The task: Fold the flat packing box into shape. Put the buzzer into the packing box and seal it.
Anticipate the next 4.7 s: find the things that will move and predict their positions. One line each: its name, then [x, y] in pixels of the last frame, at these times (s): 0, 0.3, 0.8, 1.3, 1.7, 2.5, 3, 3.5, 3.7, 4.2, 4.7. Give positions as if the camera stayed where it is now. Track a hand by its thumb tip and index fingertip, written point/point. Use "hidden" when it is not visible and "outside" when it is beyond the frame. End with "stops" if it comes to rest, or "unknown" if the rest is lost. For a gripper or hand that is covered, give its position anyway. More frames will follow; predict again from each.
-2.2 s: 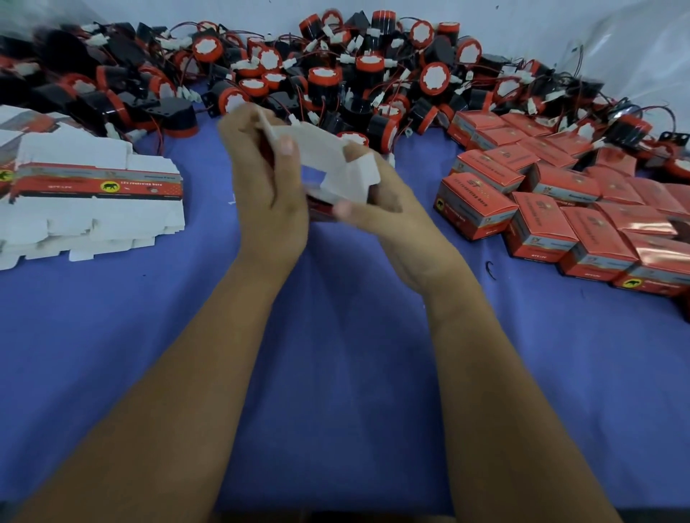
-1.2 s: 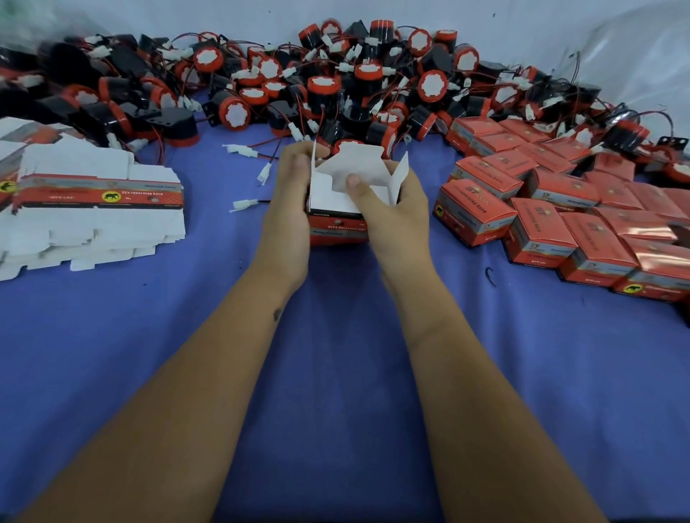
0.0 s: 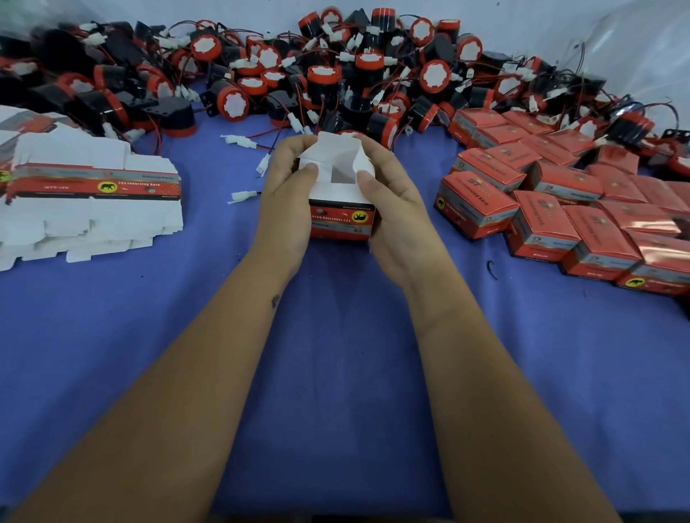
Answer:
red packing box: [340, 194] [340, 195] [339, 200] [340, 203] [340, 204] [351, 186] [275, 141] [254, 128] [261, 130] [290, 142] [331, 172]
red and black buzzer: hidden hidden hidden hidden hidden hidden [361, 170] [343, 198] [330, 219] [384, 177] [343, 181]
left hand: [309, 168]/[321, 138] [308, 162]/[323, 144] [307, 150]/[321, 152] [312, 165]/[326, 157] [325, 188]/[334, 163] [313, 135]/[286, 101] [291, 160]/[273, 156] [274, 140]/[257, 148] [274, 141]/[262, 153] [309, 179]/[267, 156] [340, 221]/[324, 177]
right hand: [357, 178]/[350, 144] [354, 188]/[348, 147] [351, 174]/[344, 153] [360, 185]/[344, 167] [355, 193]/[352, 167] [383, 157]/[361, 156] [393, 195]/[401, 171] [344, 157]/[355, 187] [342, 191]/[317, 176] [363, 194]/[381, 153] [333, 204]/[337, 145]

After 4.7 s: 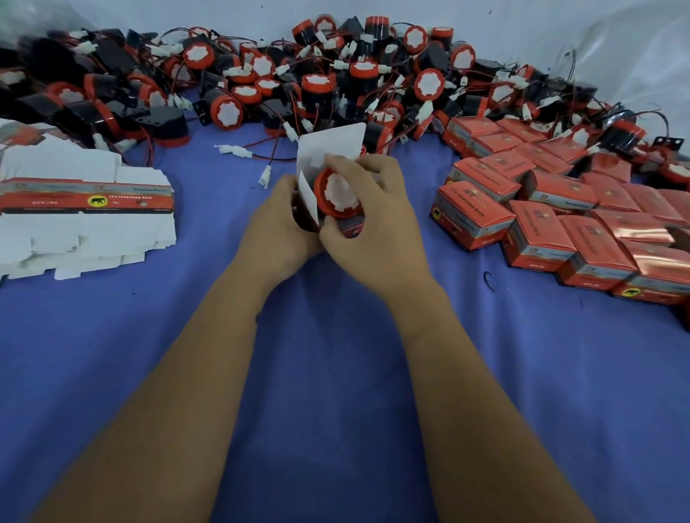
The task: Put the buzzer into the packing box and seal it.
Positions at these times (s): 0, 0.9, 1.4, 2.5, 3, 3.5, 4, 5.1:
red packing box: [327, 183] [321, 198] [332, 202] [329, 199] [327, 198] [331, 205] [332, 225] [340, 223]
red and black buzzer: [339, 193] [311, 203] [318, 207] [318, 204] [320, 201] hidden hidden hidden
left hand: [336, 233]/[319, 188] [324, 198]/[306, 177] [325, 196]/[318, 166] [321, 193]/[319, 177] [316, 189]/[316, 172] [311, 197]/[325, 187] [291, 209]/[317, 191] [328, 200]/[337, 187]
right hand: [329, 217]/[332, 157] [383, 177]/[380, 200] [385, 141]/[379, 129] [354, 198]/[340, 192] [342, 190]/[334, 176] [346, 198]/[379, 160] [356, 207]/[347, 195] [352, 205]/[350, 187]

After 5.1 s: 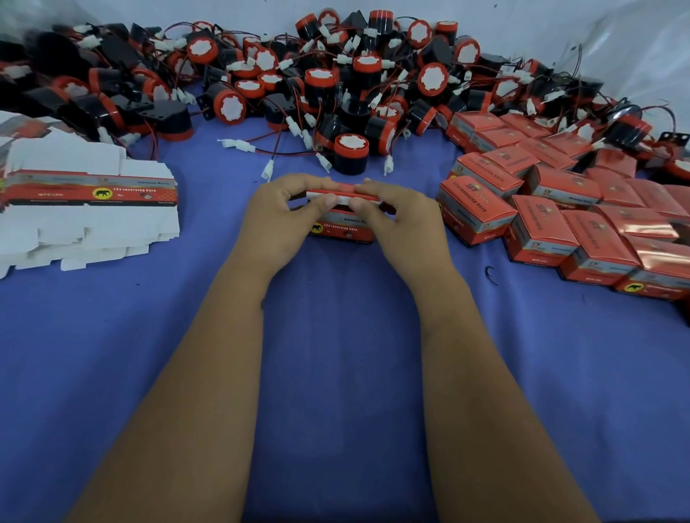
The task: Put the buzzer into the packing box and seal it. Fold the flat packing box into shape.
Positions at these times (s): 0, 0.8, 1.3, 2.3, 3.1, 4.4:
red packing box: [342, 216] [346, 205] [349, 203] [443, 187] [446, 208] [446, 208]
red packing box: [91, 190] [91, 190] [91, 190] [91, 190] [298, 201] [323, 195]
small stack of flat boxes: [88, 217] [88, 217] [88, 217] [88, 217] [207, 188] [202, 193]
left hand: [330, 193]/[339, 181] [325, 208]/[325, 192] [339, 206]/[340, 202] [237, 198]/[239, 170] [280, 197]/[266, 165] [297, 194]/[305, 159]
right hand: [354, 199]/[352, 181] [370, 210]/[367, 203] [370, 211]/[364, 204] [409, 205]/[418, 178] [292, 230]/[302, 205] [378, 189]/[375, 188]

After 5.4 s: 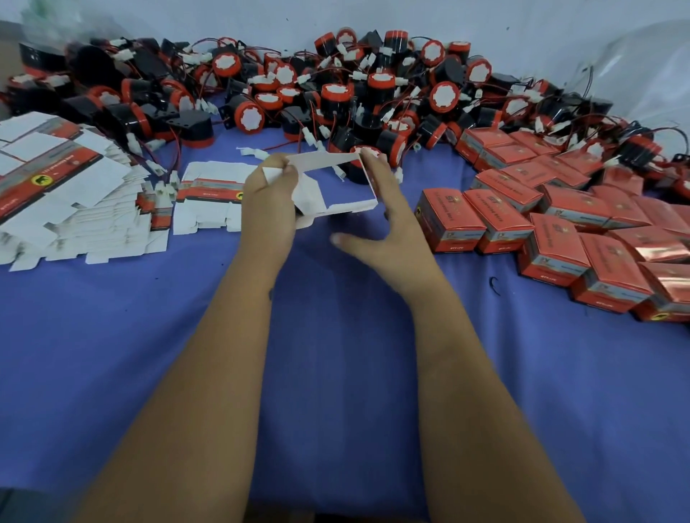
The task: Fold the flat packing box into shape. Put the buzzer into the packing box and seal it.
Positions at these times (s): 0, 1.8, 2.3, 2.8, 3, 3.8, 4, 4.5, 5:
red packing box: [323, 185] hidden [347, 212] [352, 193] [356, 200] [286, 151] [264, 152] [266, 149] [350, 187]
red and black buzzer: [362, 164] [362, 164] [362, 164] [362, 164] [362, 164] [362, 160] [336, 177] [343, 192] [424, 180]

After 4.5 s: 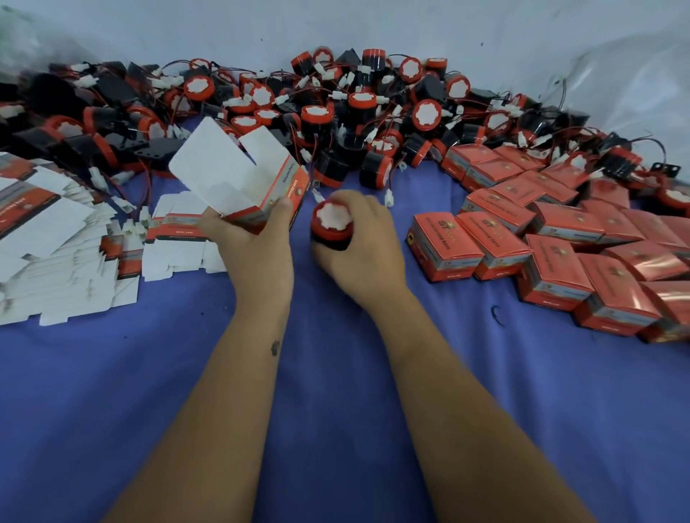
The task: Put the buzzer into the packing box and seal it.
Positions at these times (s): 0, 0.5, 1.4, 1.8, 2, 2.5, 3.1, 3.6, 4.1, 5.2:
red packing box: [246, 181] [339, 219] [340, 210] [336, 230] [344, 233] [337, 231] [349, 234] [344, 234] [345, 233] [345, 256]
red and black buzzer: [332, 223] [421, 213] [337, 232] [329, 238] [327, 239] [324, 240] [331, 242] [337, 246] [327, 238] hidden
left hand: [281, 198]/[231, 193] [352, 258]/[319, 215] [345, 256]/[331, 203] [334, 217]/[290, 185] [333, 232]/[329, 206] [334, 232]/[332, 226] [341, 233]/[338, 205] [326, 222]/[336, 216] [350, 224]/[340, 210] [328, 237]/[332, 219]
right hand: [315, 239]/[333, 193] [395, 210]/[441, 175] [325, 233]/[349, 219] [386, 220]/[387, 226] [390, 209]/[414, 206] [348, 223]/[336, 223] [356, 217]/[348, 199] [369, 254]/[370, 266] [365, 237]/[360, 231] [368, 240]/[365, 229]

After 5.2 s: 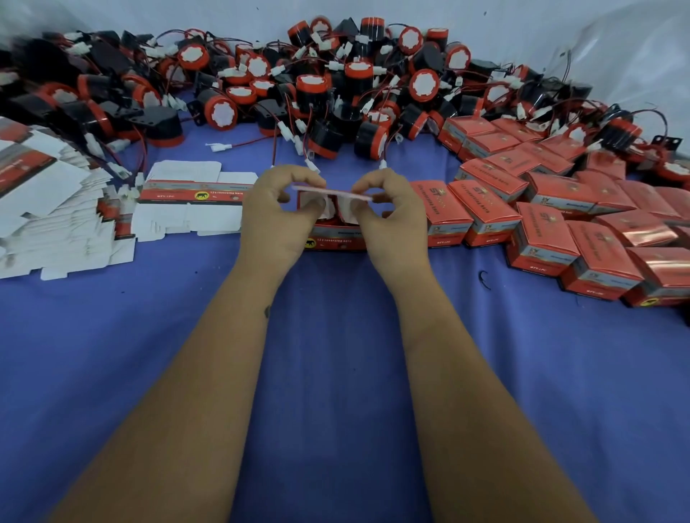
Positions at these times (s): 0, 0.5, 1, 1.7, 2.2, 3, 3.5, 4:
red packing box: [334, 219] [338, 214] [335, 215] [335, 211] [339, 209] [340, 211] [345, 209] [346, 210]
left hand: [318, 201]/[322, 182] [321, 206]/[326, 182] [319, 210]/[331, 179] [313, 203]/[307, 181] [325, 213]/[330, 199] [327, 223]/[343, 192] [335, 222]/[347, 192] [333, 224]/[347, 194]
right hand: [358, 204]/[353, 191] [342, 228]/[336, 190] [351, 211]/[347, 185] [355, 204]/[353, 196] [358, 210]/[358, 203] [364, 192]/[368, 206] [365, 196]/[368, 208] [361, 200]/[372, 207]

